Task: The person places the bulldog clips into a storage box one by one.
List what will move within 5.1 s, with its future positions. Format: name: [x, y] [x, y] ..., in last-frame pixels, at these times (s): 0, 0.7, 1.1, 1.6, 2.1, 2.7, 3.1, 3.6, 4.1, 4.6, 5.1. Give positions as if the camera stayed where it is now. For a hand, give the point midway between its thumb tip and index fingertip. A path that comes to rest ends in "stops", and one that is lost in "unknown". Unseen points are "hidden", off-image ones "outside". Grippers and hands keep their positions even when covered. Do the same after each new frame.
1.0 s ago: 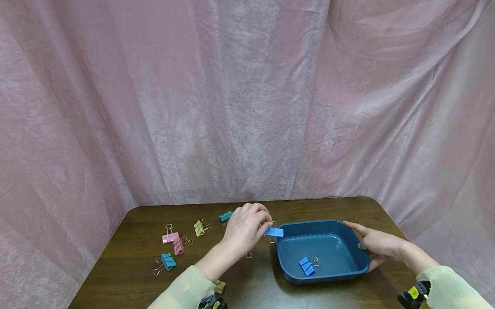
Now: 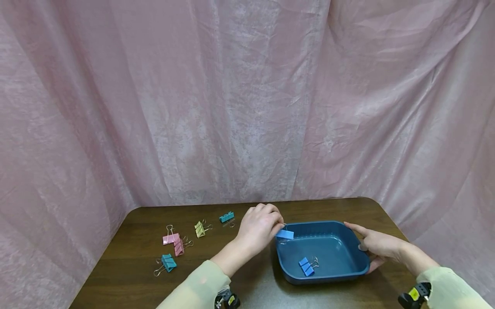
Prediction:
blue bulldog clip: [285, 234] [292, 238] [294, 240] [296, 240] [297, 241] [290, 247] stops
left hand: [280, 224] [287, 228] [289, 229] [291, 229] [293, 230] [296, 224] [293, 221] [284, 218] [266, 215] [250, 218] [234, 223]

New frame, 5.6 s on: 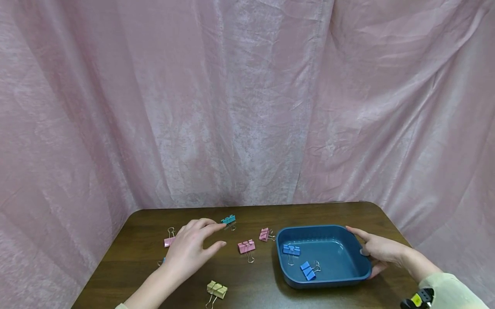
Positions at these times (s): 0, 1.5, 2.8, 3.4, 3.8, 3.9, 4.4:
left hand: [224, 234] [212, 283] [207, 291] [208, 291] [208, 291] [208, 290] [208, 282]

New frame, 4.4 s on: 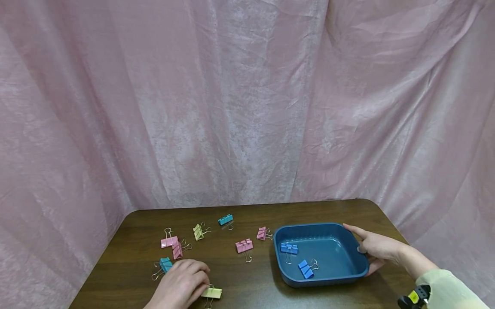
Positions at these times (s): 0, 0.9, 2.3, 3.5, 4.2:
yellow bulldog clip: [212, 293] [214, 282] [218, 271] [224, 263] [230, 258]
left hand: [206, 283] [207, 272] [213, 261] [218, 254] [223, 248]

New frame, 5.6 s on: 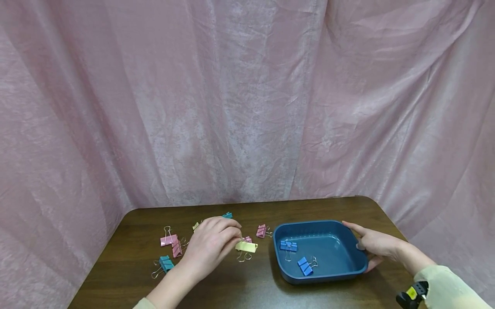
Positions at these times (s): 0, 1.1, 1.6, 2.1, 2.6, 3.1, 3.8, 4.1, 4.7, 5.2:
yellow bulldog clip: [246, 246] [265, 245] [274, 245] [283, 246] [288, 246] [291, 246] [292, 249] [293, 251] [295, 253] [293, 259]
left hand: [239, 237] [258, 234] [268, 235] [276, 235] [281, 235] [286, 235] [288, 239] [289, 240] [291, 242] [294, 244]

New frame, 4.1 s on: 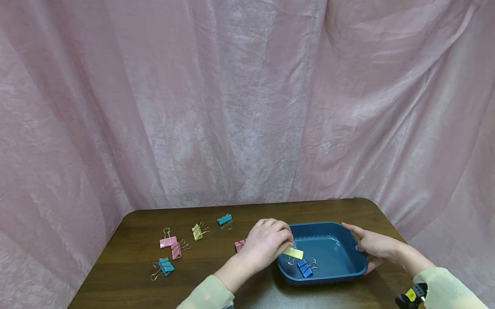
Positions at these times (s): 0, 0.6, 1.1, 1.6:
yellow bulldog clip: [293, 252] [295, 255] [292, 261] [289, 263]

